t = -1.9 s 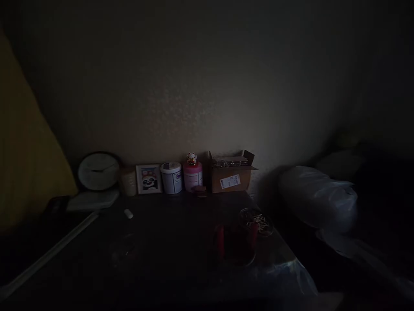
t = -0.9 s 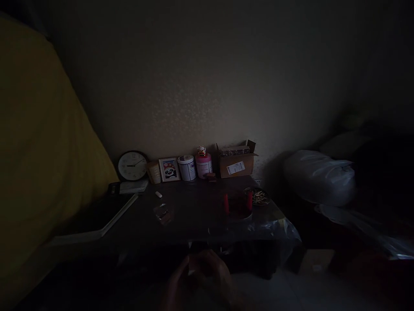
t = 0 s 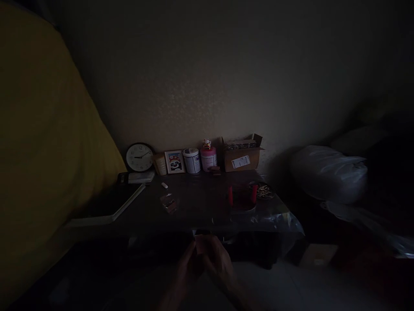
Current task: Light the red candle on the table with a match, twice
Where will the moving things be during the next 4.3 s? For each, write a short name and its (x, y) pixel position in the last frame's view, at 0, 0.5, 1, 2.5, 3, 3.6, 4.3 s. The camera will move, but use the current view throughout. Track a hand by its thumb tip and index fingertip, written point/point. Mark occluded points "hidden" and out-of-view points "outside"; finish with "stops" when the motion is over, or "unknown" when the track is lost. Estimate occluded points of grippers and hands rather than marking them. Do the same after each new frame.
small reddish matchbox: (201, 244) (201, 245) (201, 252) (204, 266) (202, 265) (200, 259) (199, 258)
left hand: (197, 241)/(204, 235) (197, 242)/(206, 239) (196, 245)/(201, 243) (202, 253)/(208, 260) (201, 252)/(208, 245) (198, 250)/(205, 242) (198, 249)/(202, 237)
right hand: (206, 254)/(201, 239) (205, 251)/(202, 238) (211, 247)/(207, 240) (211, 253)/(209, 258) (218, 242)/(216, 242) (217, 237)/(215, 239) (216, 238)/(217, 240)

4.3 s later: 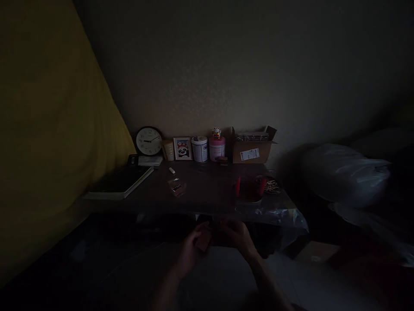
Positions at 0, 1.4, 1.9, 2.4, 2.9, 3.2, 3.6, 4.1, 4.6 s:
small reddish matchbox: (203, 240) (203, 231) (205, 233) (210, 232) (210, 234) (209, 235) (206, 233) stops
right hand: (221, 224)/(221, 226) (203, 241)/(205, 221) (206, 239)/(209, 231) (209, 238)/(209, 228) (212, 236)/(210, 226) (213, 235)/(212, 224) (221, 223)/(219, 224) (220, 223)/(218, 224) (220, 223)/(216, 222)

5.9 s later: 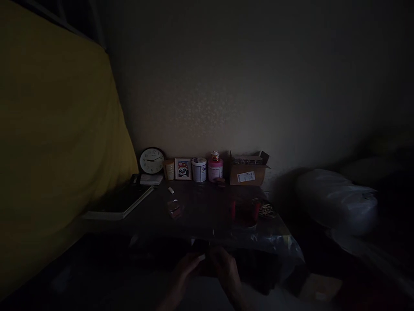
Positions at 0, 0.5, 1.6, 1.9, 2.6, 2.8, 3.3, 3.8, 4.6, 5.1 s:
small reddish matchbox: (200, 258) (211, 250) (216, 247) (215, 246) (217, 248) (217, 248) (218, 247) (218, 246) (205, 245) (206, 243)
wooden matchstick: hidden (222, 246) hidden hidden (226, 246) (226, 246) (226, 245) (229, 241) (245, 231) (243, 232)
left hand: (199, 259)/(203, 255) (210, 249)/(212, 242) (217, 243)/(218, 240) (215, 244)/(216, 239) (218, 247)/(220, 240) (216, 247)/(220, 239) (219, 246)/(223, 240) (217, 244)/(220, 238) (202, 245)/(201, 240) (205, 241)/(205, 236)
right hand: (211, 253)/(209, 258) (222, 246)/(219, 247) (237, 248)/(230, 244) (240, 240)/(235, 237) (231, 246)/(226, 244) (231, 247)/(225, 243) (234, 248)/(229, 245) (235, 245)/(229, 243) (250, 235)/(247, 235) (249, 234)/(246, 236)

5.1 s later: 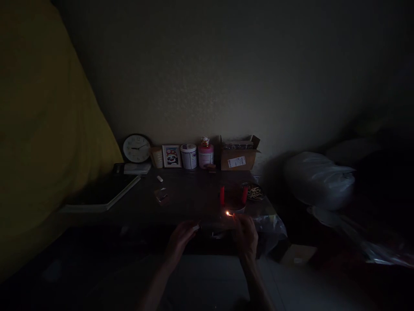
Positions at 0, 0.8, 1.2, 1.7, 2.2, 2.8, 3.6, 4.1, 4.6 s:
small reddish matchbox: (194, 228) (187, 225) stops
wooden matchstick: (231, 215) (228, 207) (227, 196) (226, 188) (226, 186) (225, 186) (225, 185) (236, 190) (232, 221)
left hand: (193, 227)/(193, 221) (184, 225)/(186, 220) stops
right hand: (236, 217)/(234, 219) (232, 209)/(231, 209) (231, 199)/(232, 198) (230, 190)/(231, 192) (229, 187)/(230, 189) (228, 187)/(229, 189) (228, 187)/(229, 188) (234, 195)/(232, 202) (236, 219)/(236, 223)

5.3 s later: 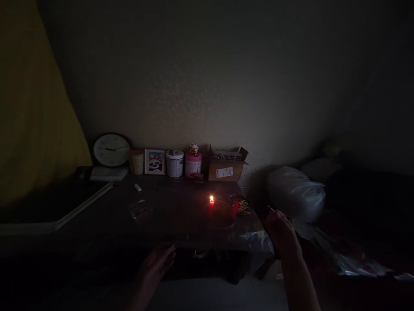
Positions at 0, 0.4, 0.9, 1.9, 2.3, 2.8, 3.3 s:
small reddish matchbox: (170, 251) (172, 250) (175, 250) (180, 257) stops
wooden matchstick: (242, 219) (251, 209) hidden hidden hidden hidden hidden
left hand: (169, 250)/(170, 245) (170, 249)/(172, 245) (173, 248)/(171, 246) (181, 258)/(179, 253) (179, 262)/(180, 255) stops

